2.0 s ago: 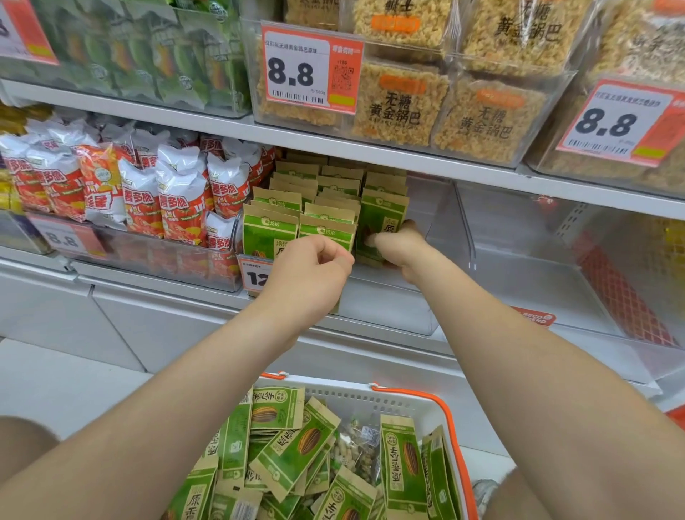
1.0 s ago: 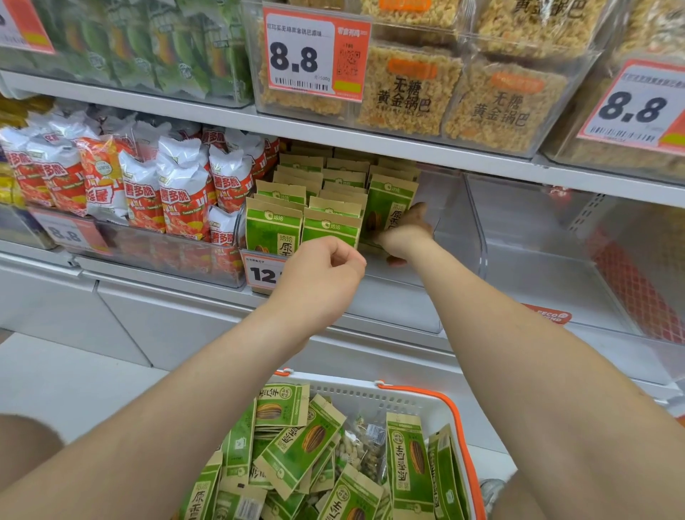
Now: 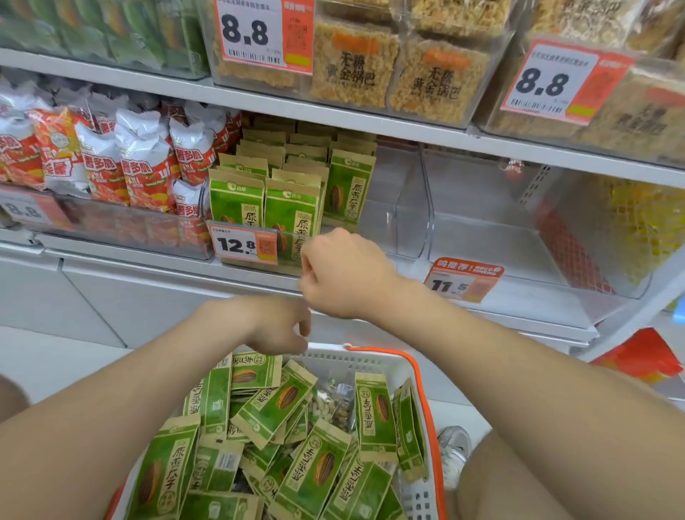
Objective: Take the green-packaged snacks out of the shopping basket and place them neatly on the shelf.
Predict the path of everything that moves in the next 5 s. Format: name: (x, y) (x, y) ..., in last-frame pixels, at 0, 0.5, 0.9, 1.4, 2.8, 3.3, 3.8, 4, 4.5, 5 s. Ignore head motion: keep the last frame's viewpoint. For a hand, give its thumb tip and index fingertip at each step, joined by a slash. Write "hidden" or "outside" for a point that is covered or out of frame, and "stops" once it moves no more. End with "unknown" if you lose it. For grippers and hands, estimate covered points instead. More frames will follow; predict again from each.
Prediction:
green sunflower seed packet: (275, 403) (290, 391) (295, 391) (320, 315) (329, 234) (316, 257) (346, 188) (345, 175) (358, 191) (345, 197)
left hand: (307, 342)/(306, 333) (248, 420)/(298, 407) (282, 445)/(310, 405) (317, 295)/(328, 311) (302, 163)/(314, 201) (298, 191)/(307, 215) (292, 167)/(302, 193) (307, 219)/(312, 212) (296, 243)/(310, 223) (301, 247)/(308, 228)
right hand: (311, 272)/(316, 272) (335, 375)/(335, 381) (308, 360)/(306, 361) (317, 364)/(344, 322) (354, 208)/(346, 230) (332, 193)/(330, 219) (353, 171)/(358, 176) (358, 173)/(360, 160) (373, 193)/(378, 184) (355, 200)/(373, 197)

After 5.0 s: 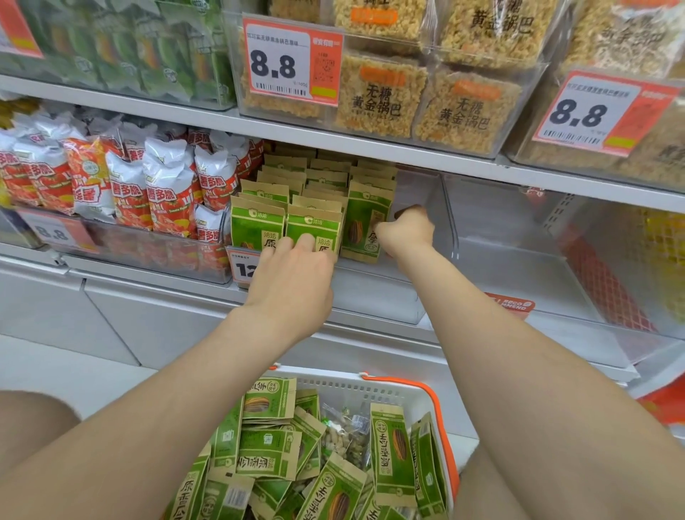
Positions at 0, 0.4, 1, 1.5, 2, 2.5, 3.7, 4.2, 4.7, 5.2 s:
green sunflower seed packet: (332, 493) (332, 493) (332, 493) outside (364, 428) (369, 307) (353, 311) (373, 274) (399, 203) (370, 236)
left hand: (321, 276)/(328, 256) (332, 285)/(319, 281) (333, 473)/(341, 469) outside/(337, 486) (351, 404)/(359, 393) (344, 250)/(335, 267) (345, 241)/(357, 258) (326, 224)/(343, 240) (321, 281)/(339, 254) (320, 279)/(340, 255)
right hand: (375, 226)/(394, 223) (380, 243)/(377, 241) (375, 363)/(377, 370) (359, 356)/(361, 359) (391, 366)/(389, 370) (381, 240)/(392, 283) (368, 266)/(363, 284) (376, 249)/(375, 252) (424, 197)/(418, 202) (392, 219)/(385, 228)

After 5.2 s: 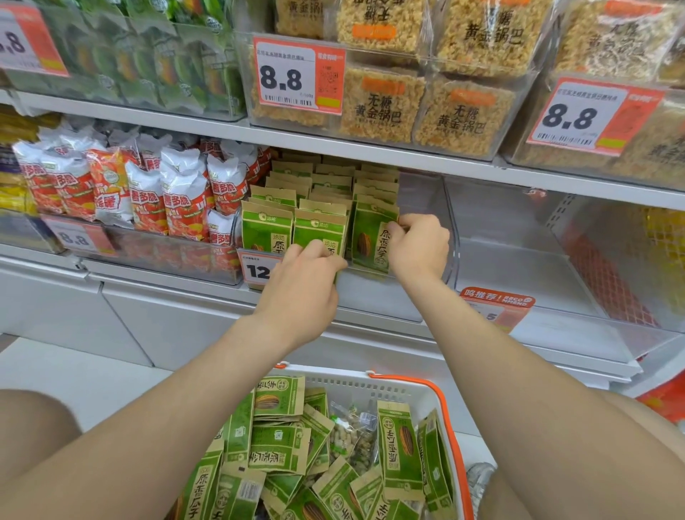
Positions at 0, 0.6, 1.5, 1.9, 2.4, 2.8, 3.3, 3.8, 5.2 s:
green sunflower seed packet: (274, 397) (274, 397) (279, 391) (277, 408) (377, 363) (358, 279) (356, 272) (352, 291) (341, 280)
left hand: (326, 279)/(346, 256) (328, 283)/(346, 255) (281, 412)/(305, 407) (299, 377)/(302, 373) (344, 307)/(346, 316) (306, 287)/(317, 280) (302, 284)/(320, 283) (336, 238)/(351, 266) (331, 220)/(346, 235)
right hand: (395, 221)/(388, 229) (375, 233)/(398, 239) (339, 332)/(341, 330) (345, 331)/(349, 329) (372, 352)/(379, 345) (376, 239)/(379, 252) (374, 240)/(377, 261) (370, 244)/(369, 267) (358, 250)/(358, 268)

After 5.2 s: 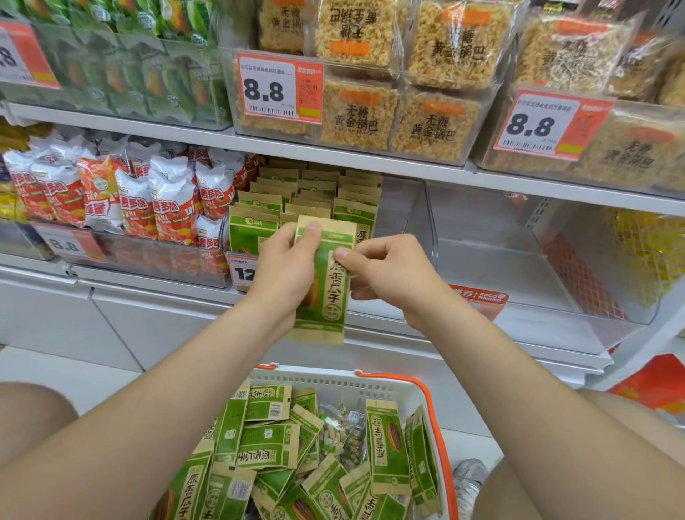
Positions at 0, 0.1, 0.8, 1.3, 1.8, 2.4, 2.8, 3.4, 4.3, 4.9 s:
green sunflower seed packet: (323, 280) (329, 273) (356, 223) (349, 238) (349, 241) (358, 238) stops
green sunflower seed packet: (386, 446) (386, 446) (386, 446) (386, 446) (386, 446) (386, 446) (386, 446) (382, 435) (354, 330) (333, 289)
left hand: (313, 223)/(328, 237) (309, 219)/(326, 237) (307, 275)/(319, 257) (309, 278)/(325, 252) (317, 289)/(323, 261) (333, 409)/(329, 406) (336, 503)/(394, 477) (380, 455)/(376, 443) (343, 266)/(318, 259) (321, 231)/(335, 250)
right hand: (339, 251)/(339, 268) (346, 251)/(346, 263) (363, 226)/(367, 218) (344, 246)/(358, 245) (355, 251)/(389, 241) (364, 348)/(367, 345) (373, 343)/(371, 346) (387, 345)/(380, 347) (340, 305)/(350, 310) (346, 248)/(348, 280)

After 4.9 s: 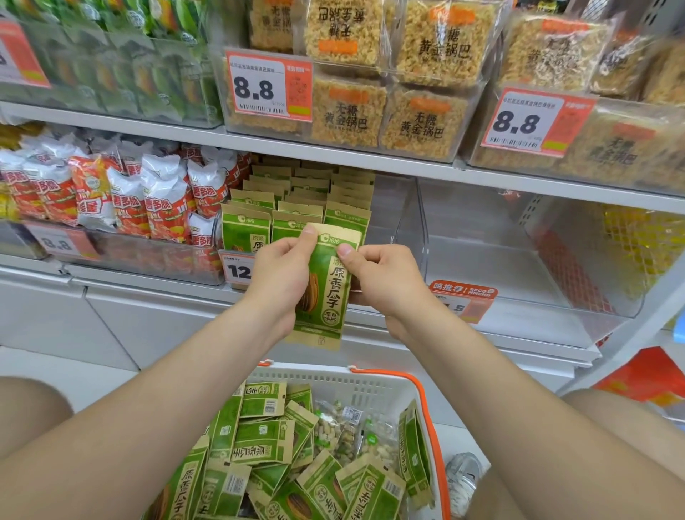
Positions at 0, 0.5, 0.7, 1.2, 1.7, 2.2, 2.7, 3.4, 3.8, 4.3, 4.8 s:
green sunflower seed packet: (324, 285) (328, 278) (357, 240) (364, 217) (348, 250) (340, 251) stops
green sunflower seed packet: (261, 441) (261, 441) (261, 441) (261, 441) (261, 441) (261, 441) (261, 441) (275, 442) (316, 379) (327, 319) (322, 296)
left hand: (312, 228)/(326, 246) (319, 221)/(334, 234) (377, 274)/(334, 242) (349, 301)/(325, 252) (312, 285)/(314, 251) (314, 287)/(317, 254) (314, 346)/(304, 343) (269, 470)/(297, 413) (338, 340)/(336, 351) (309, 268)/(337, 282) (305, 248)/(329, 263)
right hand: (337, 244)/(339, 276) (339, 245)/(332, 252) (378, 226)/(366, 235) (375, 214)/(379, 204) (352, 244)/(356, 238) (349, 245)/(369, 235) (350, 319)/(334, 315) (326, 375)/(315, 364) (363, 333)/(366, 336) (341, 290)/(343, 305) (330, 283)/(338, 274)

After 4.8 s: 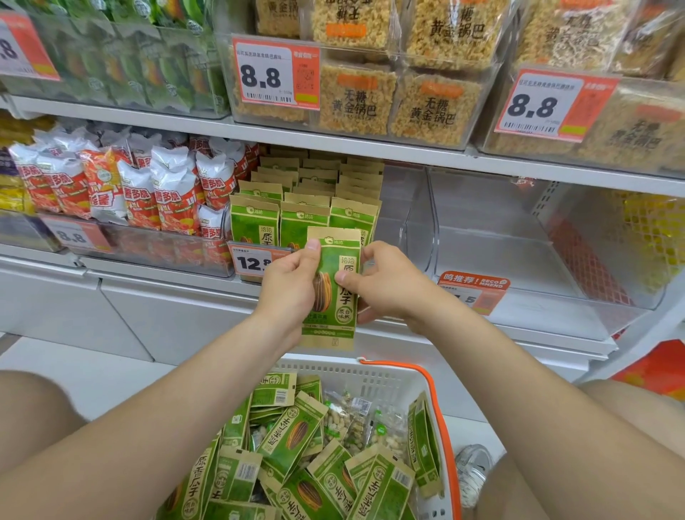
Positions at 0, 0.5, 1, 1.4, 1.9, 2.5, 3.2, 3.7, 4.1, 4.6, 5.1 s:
green sunflower seed packet: (331, 287) (348, 235) (353, 244) (347, 255) (349, 251) (349, 251) (349, 251) (349, 251) hidden hidden hidden
green sunflower seed packet: (291, 434) (291, 434) (291, 434) (291, 434) (291, 434) (318, 436) (388, 338) (391, 275) (427, 233) (409, 196) (392, 214)
left hand: (313, 239)/(338, 254) (323, 226)/(327, 230) (295, 278)/(320, 243) (307, 275)/(323, 248) (305, 370)/(307, 374) (313, 463)/(323, 403) (373, 372)/(377, 306) (363, 235)/(379, 247) (415, 199)/(423, 214) (383, 248)/(362, 204) (382, 248)/(360, 194)
right hand: (339, 274)/(347, 265) (358, 235)/(367, 209) (369, 237)/(372, 223) (369, 241)/(374, 260) (360, 366)/(344, 358) (342, 372)/(336, 368) (361, 316)/(374, 312) (395, 273)/(388, 275) (419, 221)/(426, 194) (425, 196)/(408, 184) (413, 214)/(415, 191)

